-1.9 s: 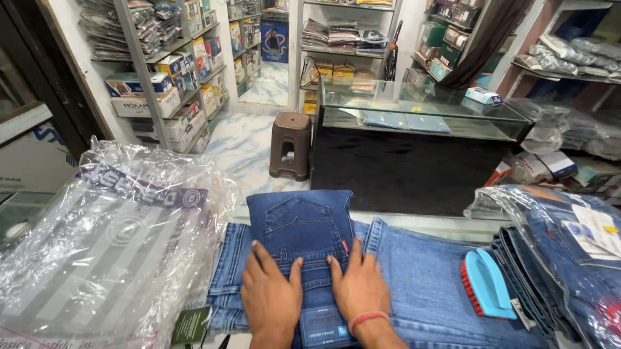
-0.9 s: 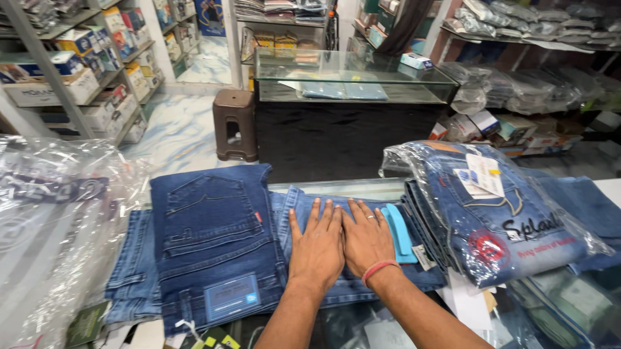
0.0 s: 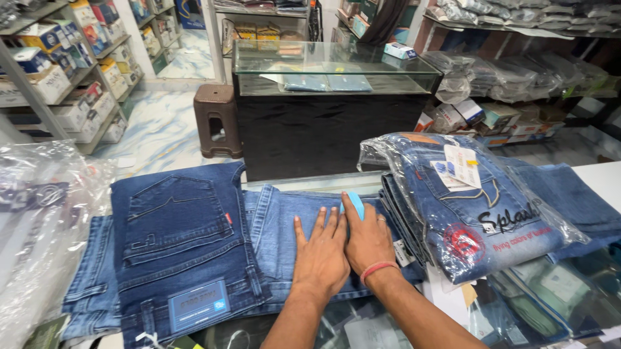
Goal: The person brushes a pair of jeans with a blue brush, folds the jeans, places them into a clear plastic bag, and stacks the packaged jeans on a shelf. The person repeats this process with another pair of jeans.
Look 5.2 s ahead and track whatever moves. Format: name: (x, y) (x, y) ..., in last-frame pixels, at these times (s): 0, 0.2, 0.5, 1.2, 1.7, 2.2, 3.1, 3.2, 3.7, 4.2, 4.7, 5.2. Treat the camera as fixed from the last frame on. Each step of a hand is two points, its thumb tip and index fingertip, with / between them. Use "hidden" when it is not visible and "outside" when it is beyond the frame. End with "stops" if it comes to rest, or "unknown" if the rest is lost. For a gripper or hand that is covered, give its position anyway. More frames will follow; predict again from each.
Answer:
blue brush with red bristles: (356, 213) (323, 204) (271, 198) (142, 242) (120, 203) (107, 199) (177, 186) (156, 248) (108, 210) (143, 210) (187, 205) (190, 194)
left hand: (339, 246)/(341, 211) (317, 244)/(320, 209) (266, 240)/(267, 202) (170, 257)/(129, 231) (174, 253)/(137, 235) (181, 255)/(135, 233) (151, 252)/(129, 230) (153, 251)/(128, 229) (160, 254)/(126, 235) stops
right hand: (349, 228)/(345, 195) (326, 216)/(332, 183) (273, 215)/(283, 178) (148, 262)/(148, 212) (137, 220)/(143, 176) (128, 221)/(125, 178) (186, 205)/(201, 168) (180, 259)/(170, 220) (129, 230)/(117, 192) (161, 232)/(151, 193) (200, 224)/(196, 186) (203, 212)/(202, 175)

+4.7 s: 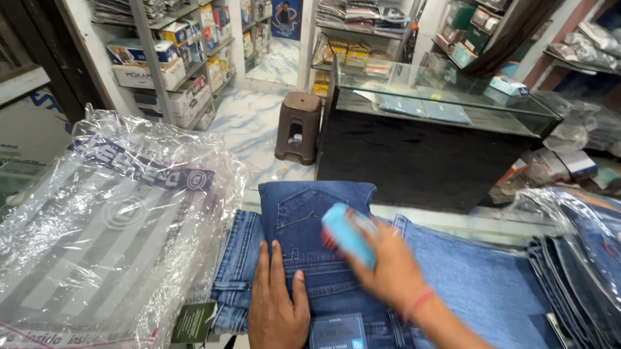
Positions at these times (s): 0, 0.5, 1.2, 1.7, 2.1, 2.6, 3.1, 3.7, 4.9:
dark blue folded jeans: (318, 264) (318, 264) (328, 271) (318, 273) (321, 275) (309, 266) (309, 273) (302, 256) (253, 242)
blue brush with red bristles: (348, 236) (345, 222) (451, 262) (461, 273) stops
clear plastic bag: (126, 223) (126, 223) (126, 223) (126, 223) (126, 223) (126, 223) (126, 223) (126, 223) (122, 239)
left hand: (297, 273)/(270, 244) (295, 276)/(270, 247) (314, 279)/(257, 256) (307, 283)/(261, 286) (295, 283)/(265, 284) (291, 282)/(264, 280) (289, 296)/(274, 291) (300, 301)/(270, 276) (170, 287)/(173, 291)
right hand: (345, 255)/(348, 214) (343, 240)/(348, 201) (430, 270)/(460, 242) (344, 285)/(382, 262) (350, 288)/(352, 266) (339, 279)/(368, 245) (338, 290)/(370, 270) (305, 278)/(330, 235) (245, 288)/(269, 251)

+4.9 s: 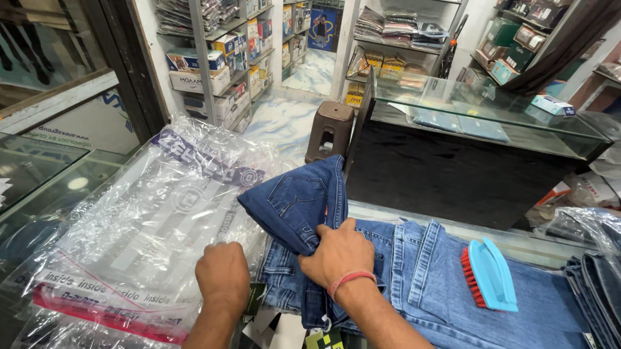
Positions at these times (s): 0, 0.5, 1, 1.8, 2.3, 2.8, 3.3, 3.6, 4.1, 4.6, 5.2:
dark blue folded jeans: (310, 223) (354, 221) (411, 242) (418, 245) (383, 267) (391, 262) (372, 239) (362, 257) (355, 241) (345, 236) (349, 230)
clear plastic bag: (184, 218) (236, 226) (317, 233) (312, 240) (317, 204) (342, 194) (365, 199) (363, 217) (362, 219) (366, 243) (359, 251)
left hand: (234, 257)/(235, 261) (305, 223)/(304, 225) (378, 307)/(359, 264) (352, 269)/(343, 262) (332, 191)/(333, 196) (366, 237)/(361, 229) (415, 255)/(412, 247) (389, 288)/(390, 277) (391, 278)/(391, 265) (438, 304)/(433, 289) (343, 264)/(321, 274)
right hand: (301, 261)/(320, 235) (354, 244)/(375, 220) (414, 274)/(429, 245) (430, 285)/(436, 249) (437, 325)/(414, 273) (423, 308)/(405, 255) (398, 264)/(406, 232) (415, 285)/(420, 258) (405, 280)/(395, 276) (385, 250)/(382, 265) (372, 274)/(380, 286)

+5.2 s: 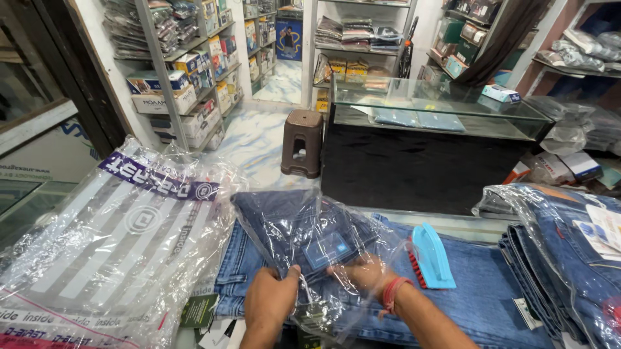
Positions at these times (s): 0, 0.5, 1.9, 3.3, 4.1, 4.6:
dark blue folded jeans: (303, 233) (298, 234) (295, 234) (295, 233) (296, 227) (347, 195)
clear plastic bag: (315, 252) (313, 254) (325, 255) (327, 252) (321, 250) (342, 195)
left hand: (296, 267)/(278, 280) (304, 276)/(301, 288) (287, 255)/(290, 279) (315, 288)/(304, 283) (322, 265)/(291, 255) (276, 196)/(287, 186)
right hand: (329, 273)/(339, 284) (334, 304)/(333, 300) (331, 239)/(339, 221) (463, 232)/(442, 235) (343, 259)/(338, 234) (316, 230)/(302, 191)

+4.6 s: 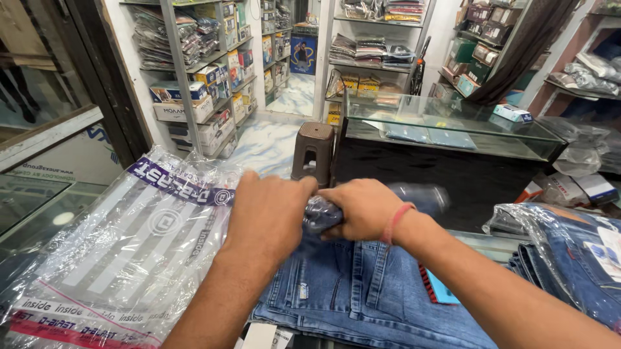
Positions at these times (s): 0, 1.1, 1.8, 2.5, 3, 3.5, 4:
dark blue folded jeans: (359, 208) (359, 246) (348, 266) (343, 259) (344, 266) (345, 269) (346, 276)
clear plastic bag: (354, 208) (360, 227) (348, 259) (343, 255) (342, 262) (343, 267) (346, 273)
left hand: (293, 206)/(303, 197) (304, 138)/(310, 154) (272, 190)/(255, 180) (329, 228)/(286, 230) (316, 231)/(286, 244) (331, 246)/(296, 249) (327, 245)/(292, 249)
right hand: (328, 240)/(316, 203) (422, 154)/(422, 155) (382, 228)/(383, 218) (368, 211)/(371, 209) (354, 233)/(377, 221) (355, 239)/(381, 232) (359, 249)/(392, 217)

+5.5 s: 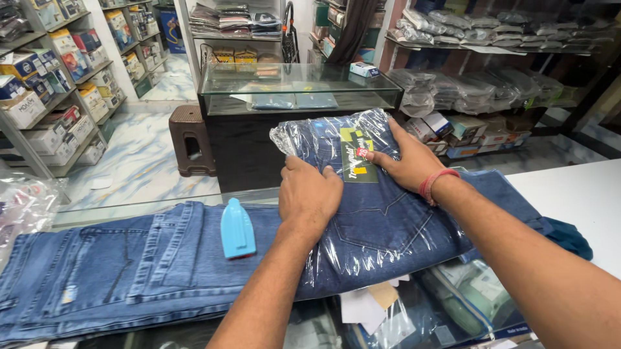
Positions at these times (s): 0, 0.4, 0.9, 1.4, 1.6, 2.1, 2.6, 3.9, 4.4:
dark blue folded jeans: (367, 202) (375, 197) (373, 204) (377, 204) (376, 204) (409, 202) (544, 233) hidden hidden
clear plastic bag: (363, 199) (371, 195) (369, 202) (374, 202) (372, 202) (406, 199) (538, 227) hidden hidden
left hand: (328, 168)/(294, 166) (346, 168)/(313, 171) (346, 178)/(304, 175) (351, 177)/(301, 191) (358, 174)/(309, 189) (408, 170)/(334, 160) (563, 202)/(492, 130) unknown
right hand: (368, 156)/(392, 116) (379, 155)/(395, 122) (379, 164)/(401, 147) (389, 174)/(400, 189) (390, 172)/(411, 183) (429, 172)/(469, 150) (592, 208)/outside unknown

